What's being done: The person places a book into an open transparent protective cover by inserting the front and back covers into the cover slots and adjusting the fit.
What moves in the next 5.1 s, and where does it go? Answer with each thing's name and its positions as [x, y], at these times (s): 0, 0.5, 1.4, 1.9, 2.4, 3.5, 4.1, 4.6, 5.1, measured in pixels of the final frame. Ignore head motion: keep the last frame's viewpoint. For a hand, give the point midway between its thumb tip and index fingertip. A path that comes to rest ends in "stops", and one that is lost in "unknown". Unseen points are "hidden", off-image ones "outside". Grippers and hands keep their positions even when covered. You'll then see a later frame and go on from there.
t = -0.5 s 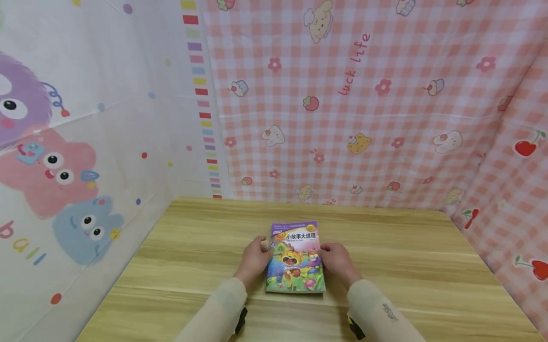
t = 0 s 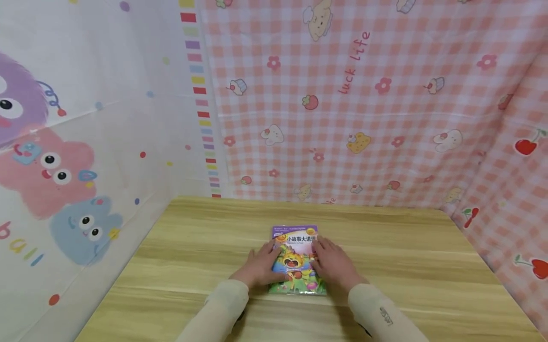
colorful children's book in clear cover: [296, 259] [296, 259] [296, 258] [296, 257] [297, 259] [298, 260] [298, 260] [298, 258] [305, 241]
right hand: [310, 248] [304, 260] [313, 258] [311, 253] [303, 251] [308, 261] stops

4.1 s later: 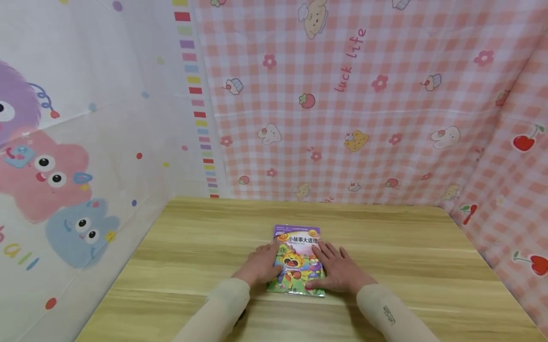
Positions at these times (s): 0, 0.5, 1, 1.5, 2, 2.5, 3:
colorful children's book in clear cover: [296, 259] [296, 257] [303, 240] [297, 240] [299, 244] [296, 252] [293, 257]
left hand: [280, 248] [280, 246] [286, 235] [282, 223] [279, 230] [272, 242] [270, 245]

